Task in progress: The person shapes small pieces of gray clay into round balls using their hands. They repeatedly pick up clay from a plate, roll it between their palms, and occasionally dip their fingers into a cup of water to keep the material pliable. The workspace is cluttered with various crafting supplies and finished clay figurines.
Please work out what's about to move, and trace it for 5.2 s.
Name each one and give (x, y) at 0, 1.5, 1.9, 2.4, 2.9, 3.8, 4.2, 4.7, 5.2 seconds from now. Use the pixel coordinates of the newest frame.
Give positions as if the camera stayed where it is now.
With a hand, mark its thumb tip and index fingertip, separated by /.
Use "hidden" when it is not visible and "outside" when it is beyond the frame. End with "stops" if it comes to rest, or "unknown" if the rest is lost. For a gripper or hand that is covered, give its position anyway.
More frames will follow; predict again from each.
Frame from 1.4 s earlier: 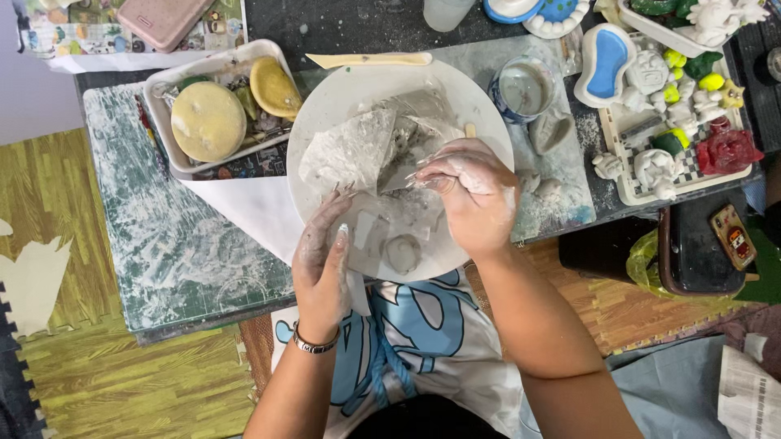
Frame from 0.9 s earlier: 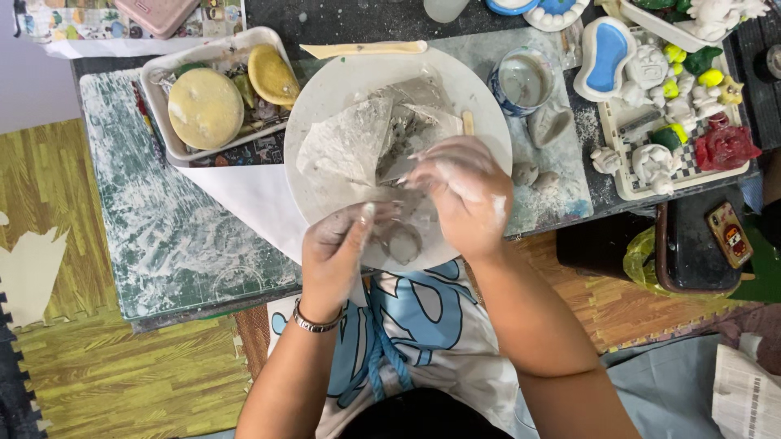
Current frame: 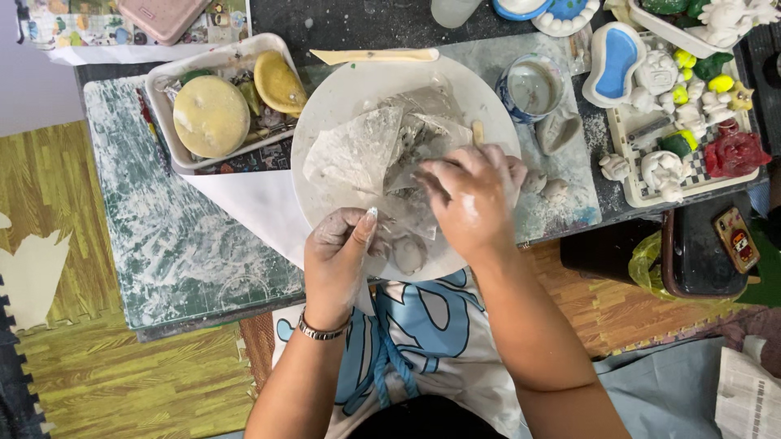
small piece of gray clay: hidden (382, 233) (377, 228) (365, 234) hidden hidden (425, 337) (431, 356) (427, 357)
left hand: (371, 219)/(378, 222) (370, 227)/(378, 227) (363, 217)/(375, 218) (366, 229)/(374, 231) (371, 252)/(392, 249) (383, 285)/(409, 291) (403, 317)/(440, 314) (403, 346)/(432, 340) (398, 343)/(426, 338)
right hand: (425, 180)/(429, 169) (389, 237)/(389, 219) (392, 237)/(388, 218) (369, 251)/(366, 217) (372, 256)/(372, 241) (396, 314)/(395, 298) (437, 330)/(437, 328) (444, 356)/(450, 351) (437, 367)/(445, 356)

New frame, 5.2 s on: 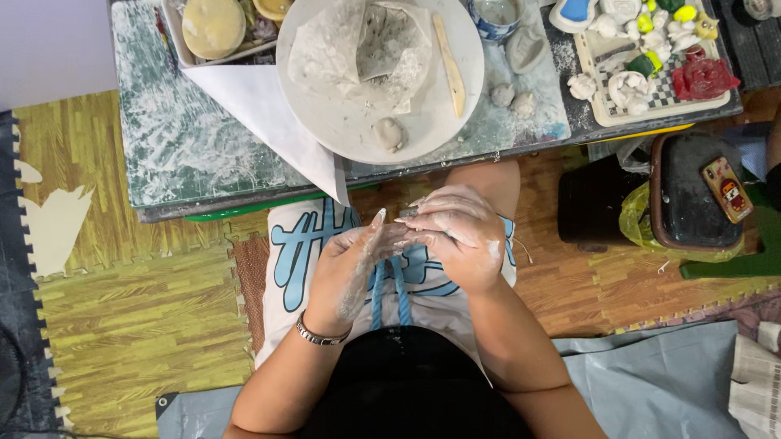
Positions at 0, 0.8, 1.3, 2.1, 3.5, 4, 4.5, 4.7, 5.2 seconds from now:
small piece of gray clay: (400, 232) hidden hidden hidden (329, 164) (322, 165) stops
left hand: (374, 222)/(403, 227) (389, 231)/(412, 238) (417, 260)/(417, 249) (392, 255)/(403, 253) (345, 155)/(344, 143) (345, 158)/(332, 131) (343, 156)/(331, 127) stops
right hand: (407, 234)/(414, 217) (409, 236)/(409, 222) (411, 258)/(403, 233) (394, 269)/(390, 238) outside outside outside outside outside

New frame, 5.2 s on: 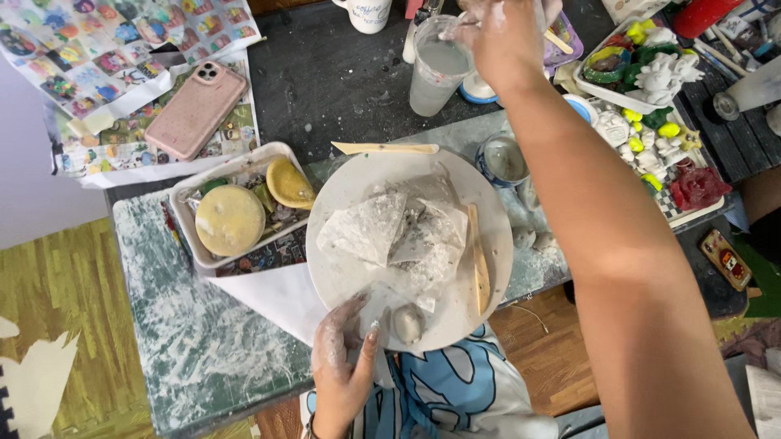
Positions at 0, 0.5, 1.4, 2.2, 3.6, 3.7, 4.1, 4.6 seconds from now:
small piece of gray clay: (354, 350) hidden hidden hidden (459, 434) (460, 435) hidden hidden
left hand: (372, 329)/(354, 303) (332, 326)/(373, 291) (383, 375)/(415, 350) (412, 399)/(446, 382) (437, 423)/(444, 410) (438, 425)/(444, 413) outside/(464, 432) outside/(464, 432)
right hand: (453, 25)/outside (390, 356)/(389, 342) (425, 429)/(424, 415) outside outside/(462, 425) outside/(461, 425) outside outside

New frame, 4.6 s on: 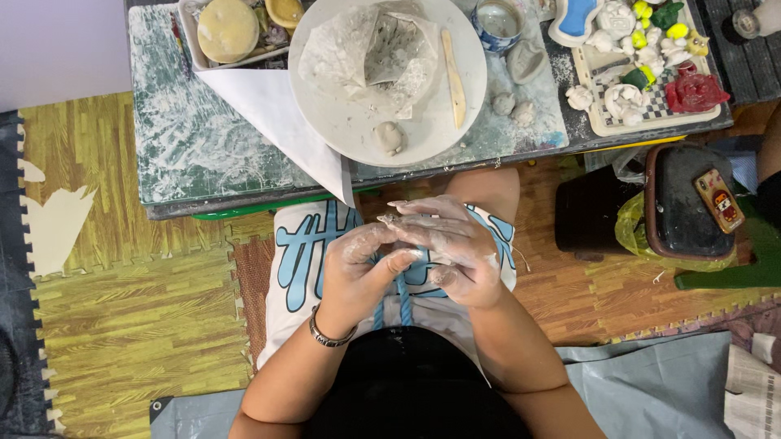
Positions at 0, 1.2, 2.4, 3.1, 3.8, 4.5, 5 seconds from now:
right hand: (432, 284)/(400, 229) (437, 278)/(433, 201) (408, 272)/(406, 232) (412, 249)/(414, 224) (407, 261)/(399, 230) (404, 259)/(394, 228) (398, 262)/(389, 232)

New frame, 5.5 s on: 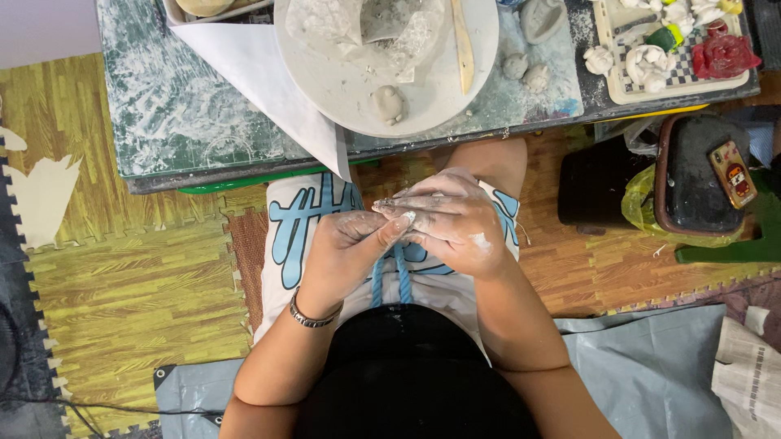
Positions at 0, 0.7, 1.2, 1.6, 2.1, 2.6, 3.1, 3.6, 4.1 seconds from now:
small piece of gray clay: hidden (389, 222) hidden hidden hidden hidden hidden (438, 234) (383, 213)
left hand: (402, 226)/(406, 230) (363, 203)/(407, 207) (345, 228)/(329, 127) (309, 227)/(365, 127) (425, 228)/(385, 145) (478, 302)/(474, 200) (473, 304)/(452, 193) (444, 243)/(437, 197) (361, 191)/(382, 205)
right hand: (397, 239)/(387, 207) (403, 239)/(399, 198) (407, 276)/(366, 185) (390, 258)/(378, 175) (473, 192)/(420, 138) (531, 148)/(475, 103) (515, 199)/(432, 131) (578, 205)/(526, 110) (495, 202)/(454, 141)

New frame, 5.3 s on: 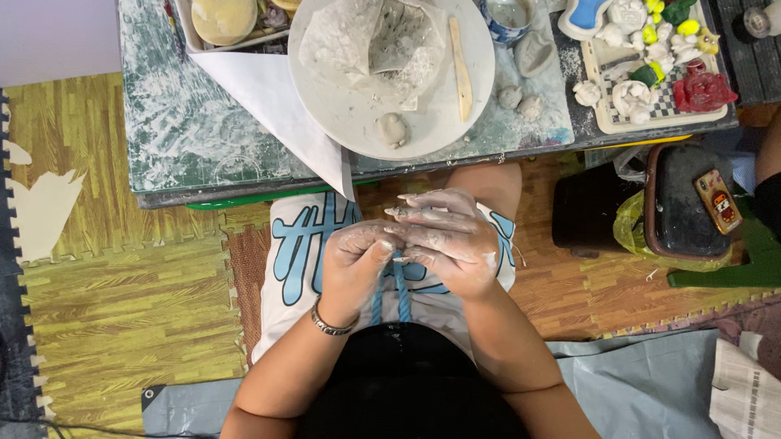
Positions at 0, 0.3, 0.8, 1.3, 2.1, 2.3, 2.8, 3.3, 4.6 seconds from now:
small piece of gray clay: (398, 243) (402, 239) hidden hidden hidden hidden (415, 247) hidden (401, 242)
left hand: (392, 244)/(401, 247) (397, 235)/(401, 248) (405, 236)/(409, 239) (405, 233)/(406, 234) (411, 254)/(415, 246) (412, 256)/(413, 255) (404, 244)/(404, 248) (404, 250)/(407, 247) (382, 230)/(406, 235)
right hand: (400, 261)/(400, 227) (402, 256)/(406, 227) (402, 243)/(409, 225) (399, 257)/(403, 216) (410, 262)/(403, 234) (409, 267)/(405, 239) (398, 260)/(404, 229) (402, 259)/(407, 230) (405, 254)/(415, 231)

